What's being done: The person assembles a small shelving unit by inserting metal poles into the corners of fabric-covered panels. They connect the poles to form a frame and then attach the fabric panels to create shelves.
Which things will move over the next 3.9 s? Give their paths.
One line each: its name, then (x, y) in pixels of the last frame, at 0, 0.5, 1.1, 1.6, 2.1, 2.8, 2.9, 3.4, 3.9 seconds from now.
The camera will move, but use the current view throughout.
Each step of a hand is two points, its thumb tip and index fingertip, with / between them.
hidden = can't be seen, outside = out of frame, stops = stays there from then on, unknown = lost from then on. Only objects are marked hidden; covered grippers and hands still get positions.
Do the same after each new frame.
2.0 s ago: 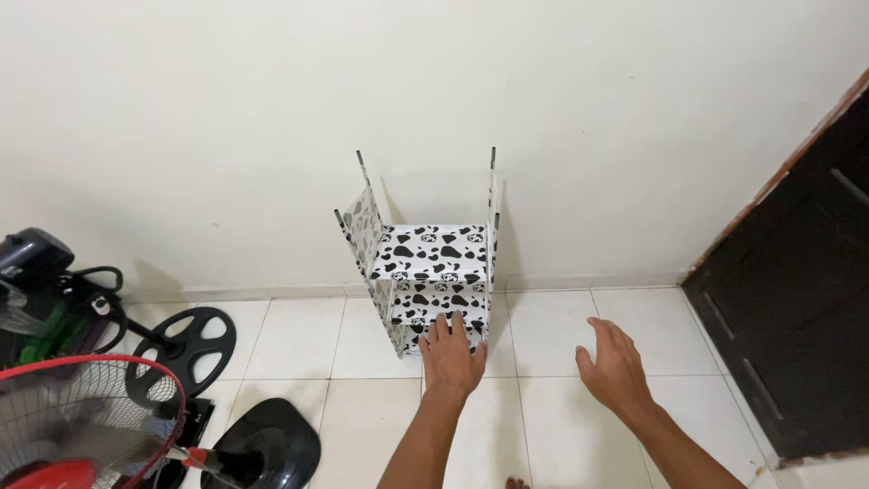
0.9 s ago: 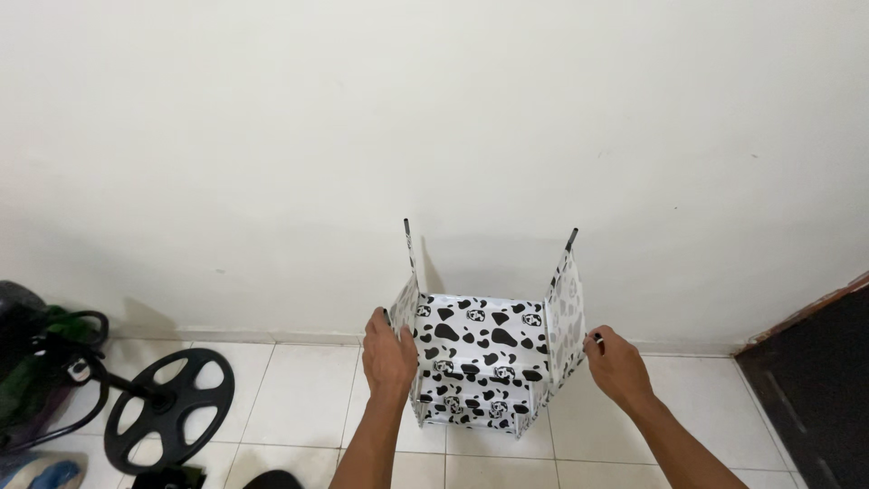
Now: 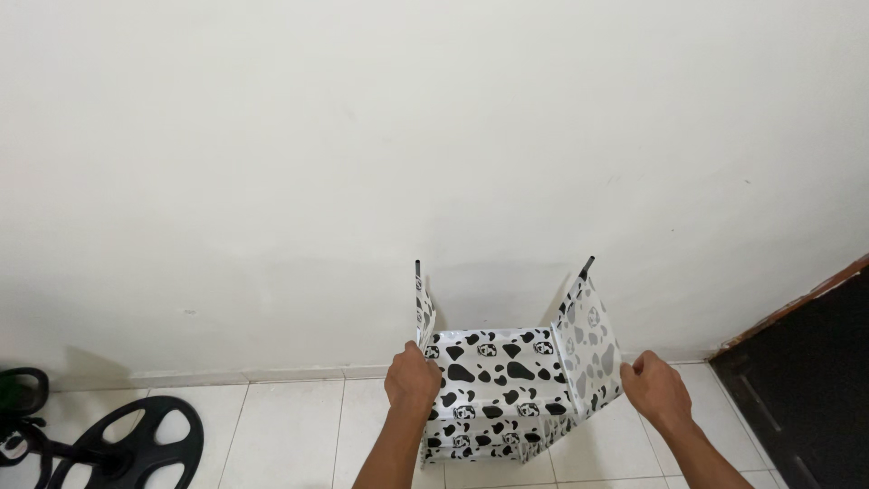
cow-print fabric panel: (425, 315) (422, 304) (422, 287) (416, 261) (413, 234) (409, 201) (411, 200) (398, 274) (453, 237)
cow-print fabric panel: (589, 346) (577, 337) (577, 329) (574, 314) (575, 293) (581, 267) (583, 267) (572, 248) (571, 211)
left hand: (428, 361)/(418, 360) (425, 344)/(417, 345) (418, 317)/(414, 322) (419, 292)/(415, 296) (415, 261)/(409, 264) (405, 210)/(396, 209) (407, 206)/(398, 204) (411, 170)/(402, 171) (457, 157)/(450, 163)
right hand: (626, 370)/(638, 374) (608, 352)/(611, 358) (606, 334)/(612, 342) (604, 310)/(610, 321) (603, 282)/(609, 295) (606, 235)/(611, 250) (608, 226)/(614, 242) (601, 198)/(606, 211) (598, 171)/(599, 180)

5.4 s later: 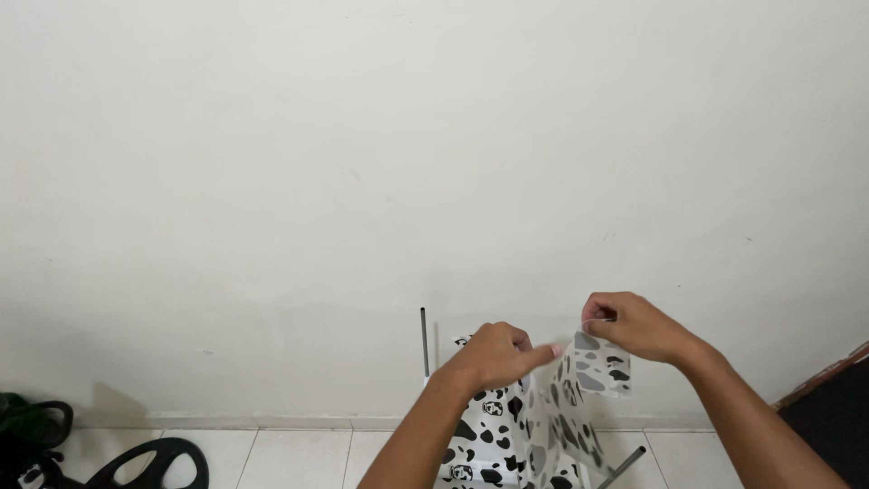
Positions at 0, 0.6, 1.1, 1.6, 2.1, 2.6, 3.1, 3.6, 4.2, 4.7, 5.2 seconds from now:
cow-print fabric panel: (492, 414) (477, 346) (501, 441) (449, 432) (453, 415) (465, 405) (502, 369) (496, 363) (527, 361) (596, 443) outside
cow-print fabric panel: (570, 401) (564, 410) (523, 427) (516, 418) (479, 405) (478, 400) (505, 369) (496, 363) (527, 364) (596, 443) outside
left hand: (552, 357)/(522, 372) (530, 386)/(515, 386) (519, 398)/(517, 391) (474, 371)/(480, 347) (488, 359)/(484, 332) (484, 347)/(480, 351) (453, 376)/(445, 374) (437, 332)/(441, 330) (462, 364)/(463, 353) (529, 415)/(532, 397) outside
right hand: (589, 327)/(594, 333) (560, 347)/(563, 352) (543, 403)/(513, 347) (525, 377)/(516, 355) (500, 374)/(512, 367) (499, 349)/(495, 349) (524, 317)/(521, 321) (558, 328)/(549, 331) (602, 360)/(585, 349) (702, 453)/(682, 434) outside

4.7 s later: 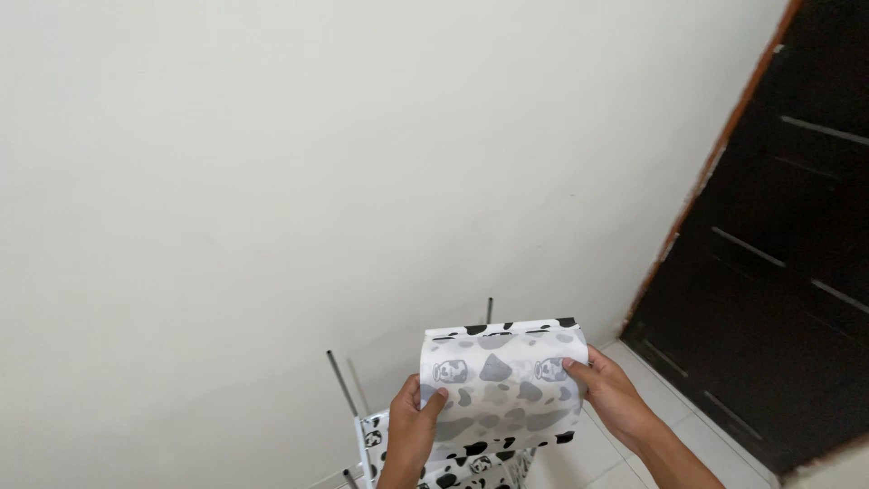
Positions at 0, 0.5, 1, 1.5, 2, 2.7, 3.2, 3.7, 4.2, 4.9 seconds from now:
cow-print fabric panel: (500, 387) (644, 446) outside outside outside outside outside outside outside outside
cow-print fabric panel: (500, 387) (644, 446) outside outside outside outside outside outside outside outside
left hand: (445, 389)/(443, 375) (577, 417)/(574, 396) outside outside outside outside outside outside outside outside
right hand: (566, 358)/(552, 353) (740, 440)/(725, 420) outside outside outside outside outside outside outside outside

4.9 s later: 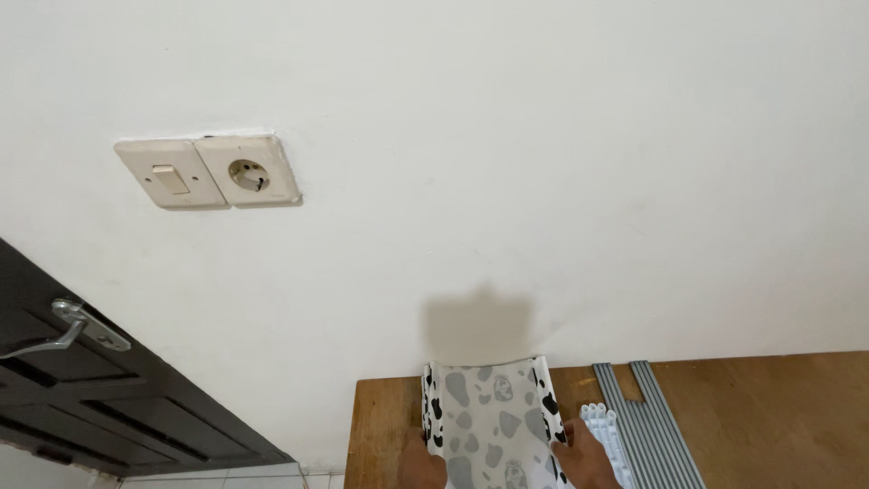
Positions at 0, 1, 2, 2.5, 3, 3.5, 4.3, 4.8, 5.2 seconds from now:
cow-print fabric panel: (492, 428) (495, 428) (509, 413) (509, 413) (509, 413) (509, 413) hidden hidden hidden
cow-print fabric panel: (494, 428) (495, 428) (509, 413) (509, 413) (509, 413) (509, 413) hidden hidden hidden
left hand: (433, 452)/(421, 433) (442, 461)/(403, 442) outside outside outside outside unknown
right hand: (554, 443)/(563, 433) (558, 454)/(575, 419) outside outside outside outside unknown

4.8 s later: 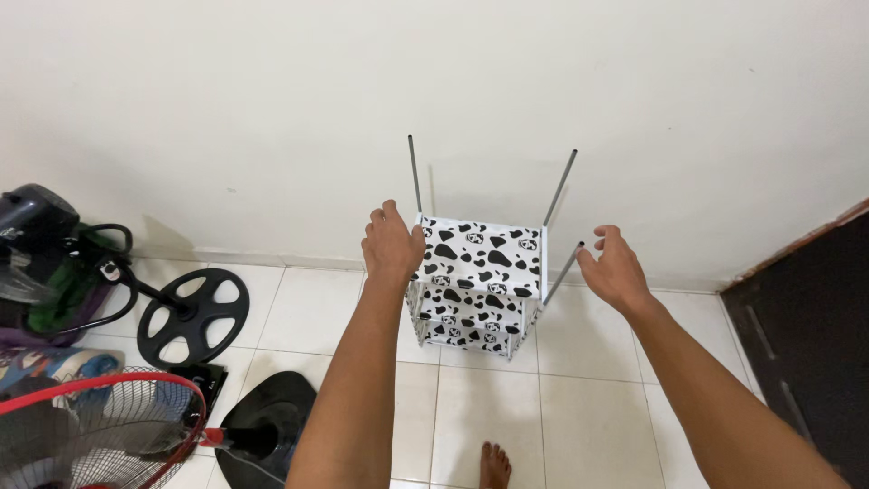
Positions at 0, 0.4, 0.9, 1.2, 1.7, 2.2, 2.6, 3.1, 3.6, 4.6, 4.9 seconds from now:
gray metal pole: hidden hidden hidden hidden hidden (392, 215) (394, 208) (406, 185) (405, 189) (398, 192) (398, 188)
left hand: (417, 232)/(389, 208) (407, 228)/(376, 204) (403, 216)/(399, 227) (396, 212)/(397, 228) (394, 208)/(394, 226) (389, 198)/(395, 223) (390, 184)/(395, 209) (404, 191)/(409, 213) (407, 201)/(408, 223) (408, 212)/(411, 234) (408, 213)/(413, 233)
right hand: (580, 252)/(601, 234) (571, 243)/(580, 240) (581, 233)/(578, 245) (585, 233)/(581, 250) (580, 231)/(576, 248) (564, 218)/(555, 239) (552, 214)/(547, 235) (553, 215)/(543, 235) (544, 231)/(534, 252) (547, 224)/(537, 244) (546, 226)/(535, 245)

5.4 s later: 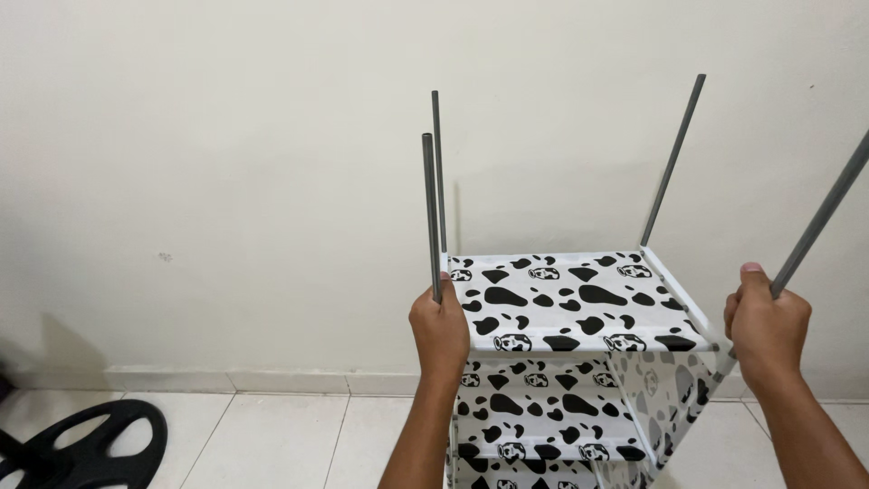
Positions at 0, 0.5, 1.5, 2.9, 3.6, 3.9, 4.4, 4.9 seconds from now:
gray metal pole: (434, 244) (427, 256) (425, 255) (403, 232) (407, 233) (400, 231) (405, 229) (409, 219)
left hand: (444, 273)/(453, 316) (438, 278)/(446, 319) (433, 287)/(442, 315) (441, 343)/(438, 333) (445, 341)/(433, 324) (431, 336)/(430, 321) (434, 339)/(424, 314) (434, 328)/(425, 309)
right hand: (749, 268)/(739, 304) (736, 272)/(719, 306) (712, 278)/(713, 302) (398, 239)/(402, 288) (401, 242)/(402, 290) (403, 235)/(406, 283) (404, 235)/(410, 283) (412, 221)/(414, 270)

